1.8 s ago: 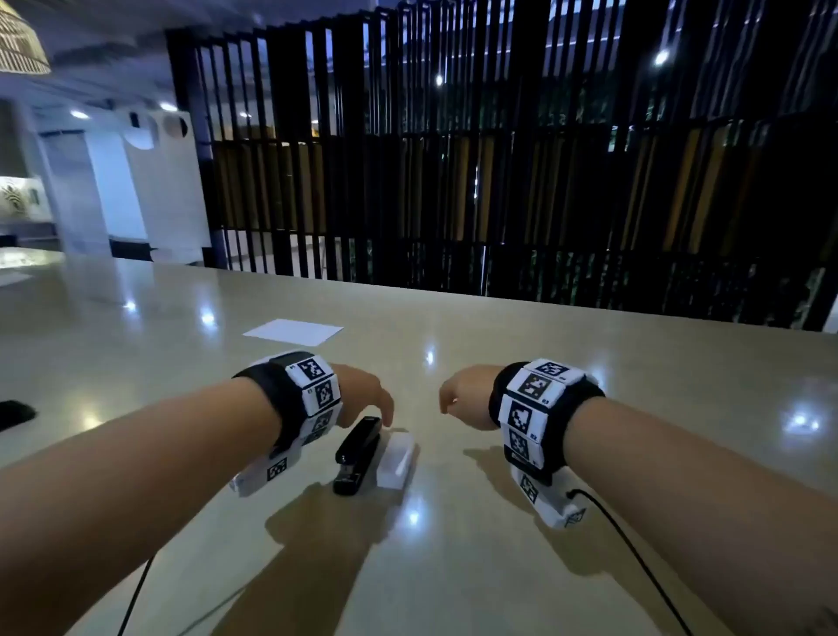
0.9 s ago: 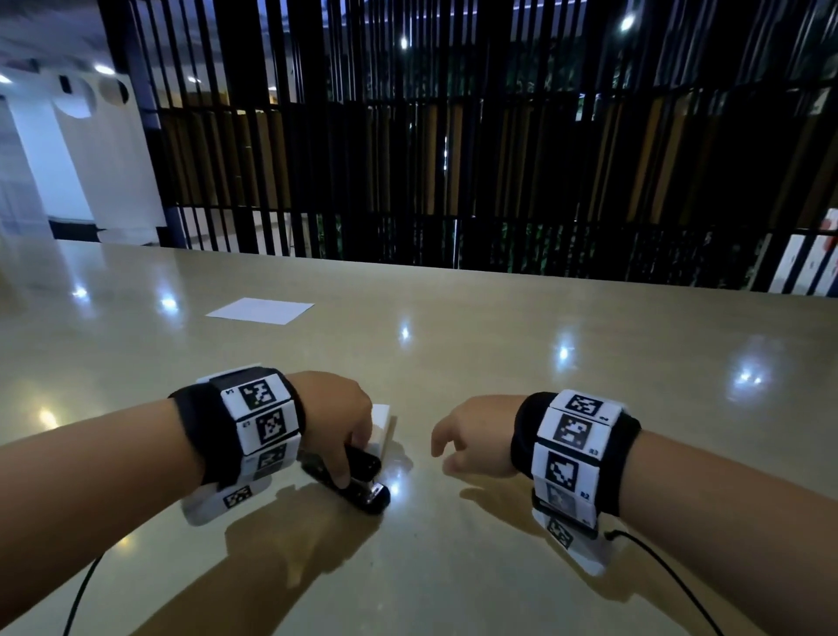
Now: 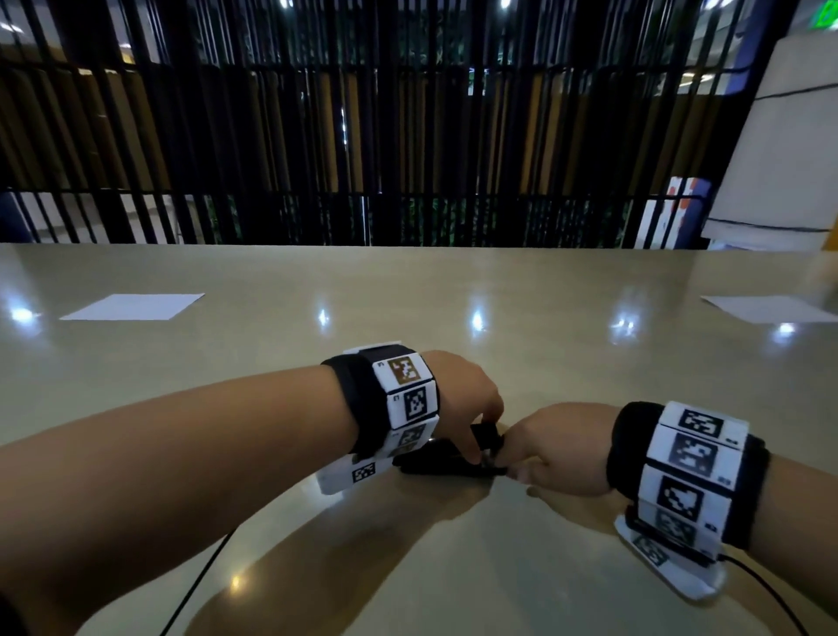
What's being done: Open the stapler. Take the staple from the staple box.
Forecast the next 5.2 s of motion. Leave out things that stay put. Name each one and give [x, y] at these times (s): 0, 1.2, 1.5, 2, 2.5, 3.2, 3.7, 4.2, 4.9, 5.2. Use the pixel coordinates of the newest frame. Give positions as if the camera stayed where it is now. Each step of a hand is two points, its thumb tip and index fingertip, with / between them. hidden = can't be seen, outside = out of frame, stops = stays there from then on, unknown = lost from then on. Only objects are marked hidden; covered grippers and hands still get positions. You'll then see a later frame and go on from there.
black stapler: [449, 458] [424, 454] [424, 455] [415, 455] [444, 455] stops
small white staple box: [276, 416] [276, 416] [276, 416] [276, 416] [316, 414] [426, 410] [431, 412] [441, 408] stops
left hand: [481, 455]/[482, 421] [345, 469]/[339, 443] [346, 466]/[346, 444] [250, 396]/[314, 386] [330, 398]/[344, 410] [424, 423]/[443, 396] [446, 418]/[458, 394] [448, 410]/[464, 391] [446, 400]/[438, 377] [445, 416]/[445, 373]
right hand: [520, 472]/[493, 470] [529, 464]/[511, 467] [525, 462]/[504, 464] [523, 459]/[500, 461] [525, 432]/[519, 447] [483, 413]/[464, 411] [468, 406]/[455, 402] [461, 404]/[461, 387] [450, 399]/[457, 378] [445, 393]/[444, 378]

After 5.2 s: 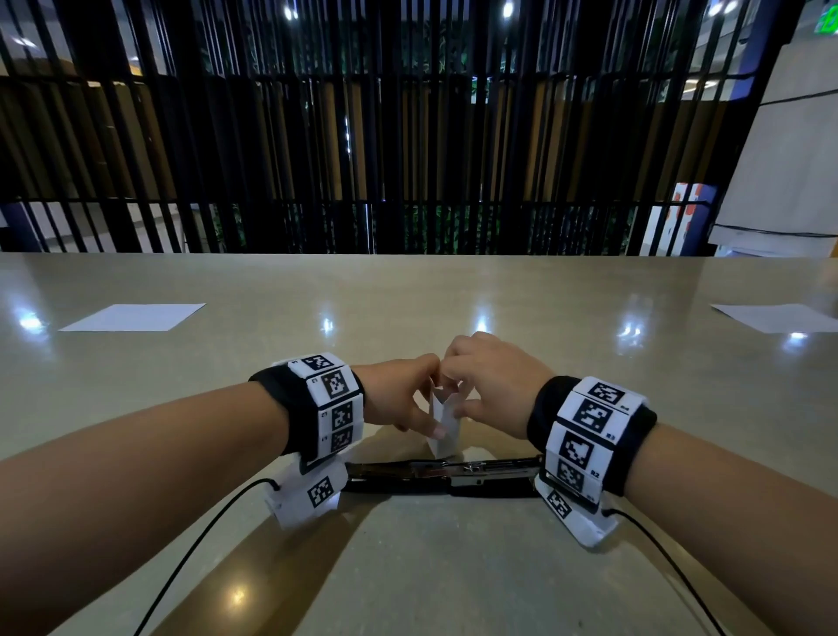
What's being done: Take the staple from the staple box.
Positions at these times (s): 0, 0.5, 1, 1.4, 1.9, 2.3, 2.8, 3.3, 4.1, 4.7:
left hand: [448, 436]/[447, 389] [442, 410]/[448, 385] [443, 414]/[428, 393] [442, 417]/[427, 397] [437, 422]/[432, 389] [441, 420]/[436, 388] [433, 415]/[432, 389] [449, 429]/[444, 387] [443, 425]/[442, 382] [455, 401]/[445, 385]
right hand: [447, 411]/[446, 396] [464, 398]/[454, 401] [450, 393]/[435, 404] [446, 391]/[433, 401] [442, 397]/[425, 395] [451, 407]/[434, 404] [436, 404]/[433, 394] [438, 408]/[441, 405] [446, 392]/[447, 389] [449, 386]/[448, 384]

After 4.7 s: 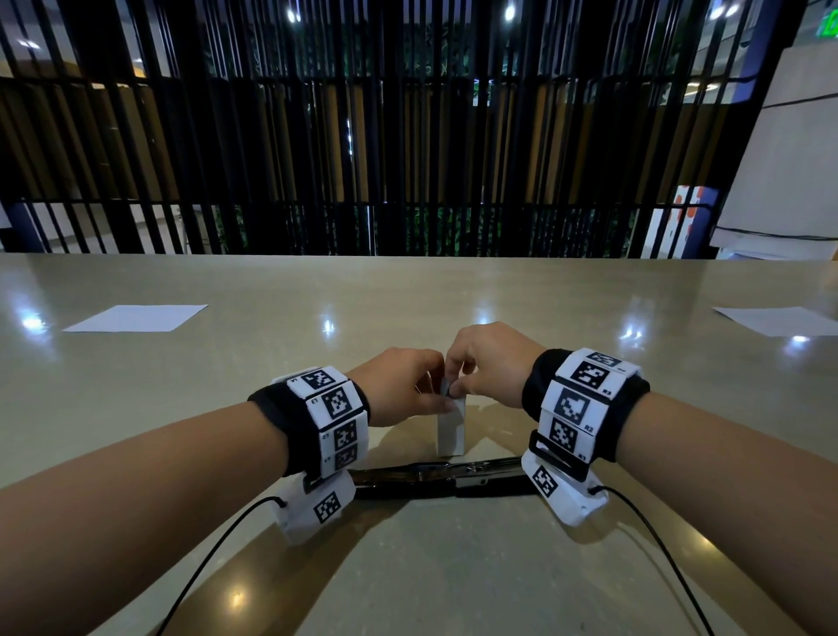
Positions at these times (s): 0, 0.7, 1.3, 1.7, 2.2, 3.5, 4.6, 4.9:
silver strip of staples: [445, 388] [449, 388] [459, 366] hidden hidden hidden [479, 390] [494, 381]
right hand: [451, 388]/[450, 386] [453, 385]/[451, 387] [458, 357]/[460, 339] [486, 358]/[469, 373] [479, 374]/[465, 390] [452, 393]/[463, 387] [465, 396]/[462, 396] [492, 390]/[465, 377]

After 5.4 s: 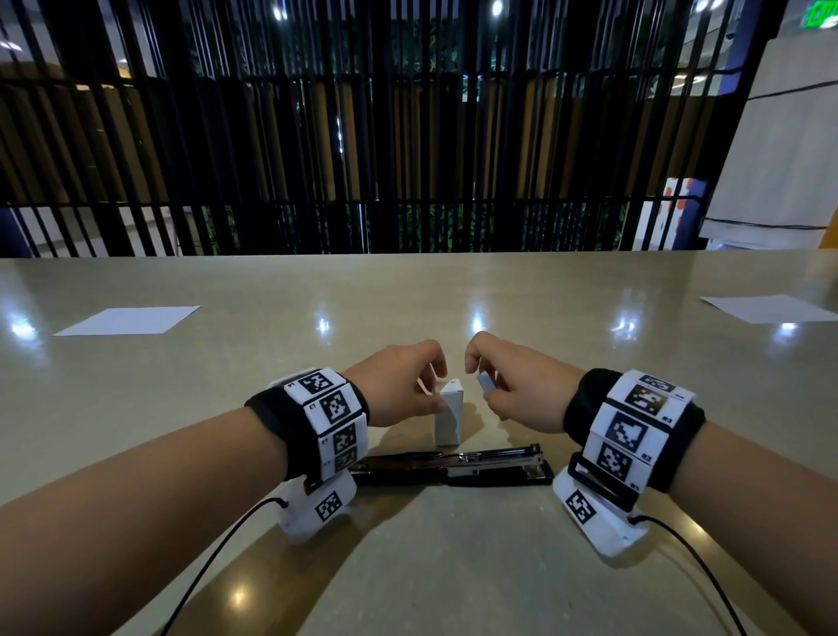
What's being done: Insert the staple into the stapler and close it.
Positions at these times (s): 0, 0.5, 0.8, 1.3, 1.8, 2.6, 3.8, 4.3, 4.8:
silver strip of staples: [486, 382] [481, 391] [488, 419] [500, 450] [497, 451] [498, 459] hidden hidden hidden
left hand: [449, 404]/[443, 375] [480, 417]/[471, 400] [481, 433]/[480, 430] [376, 490]/[399, 448] [365, 486]/[378, 463] [361, 464]/[374, 447] [447, 468]/[471, 441] [448, 471]/[474, 449] [453, 453]/[472, 440]
right hand: [485, 389]/[468, 373] [475, 399]/[475, 385] [484, 422]/[485, 411] [507, 444]/[510, 440] [504, 446]/[509, 446] [522, 464]/[506, 450] [520, 497]/[493, 485] [533, 501]/[502, 496] [526, 496]/[494, 487]

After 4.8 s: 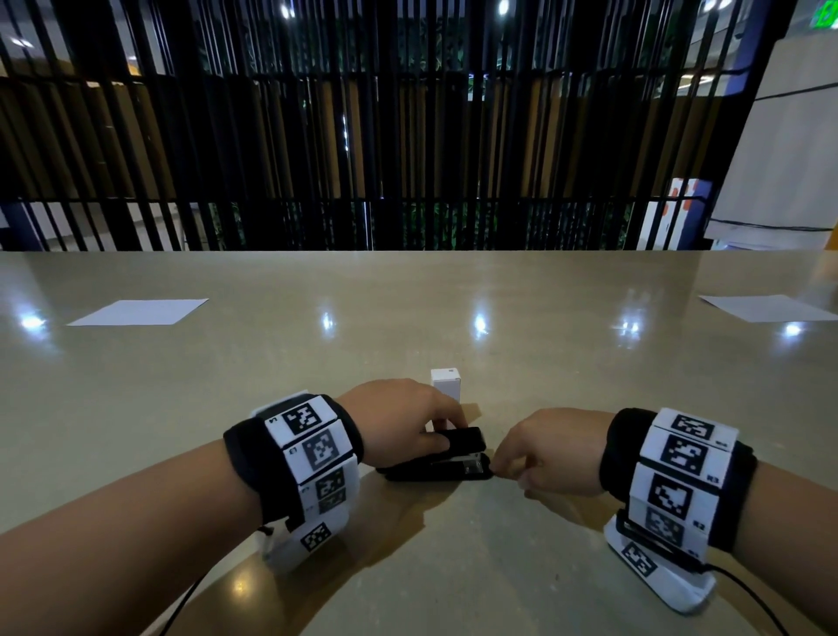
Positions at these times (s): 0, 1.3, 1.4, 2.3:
black stapler: [437, 456] [388, 433] [373, 429] [328, 415]
small white staple box: [446, 387] [312, 405] [308, 408] [290, 404]
left hand: [449, 438]/[468, 426] [329, 441]/[321, 388] [325, 449]/[317, 393] [297, 439]/[298, 393]
right hand: [518, 479]/[488, 472] [383, 435]/[396, 428] [370, 430]/[376, 420] [342, 414]/[336, 394]

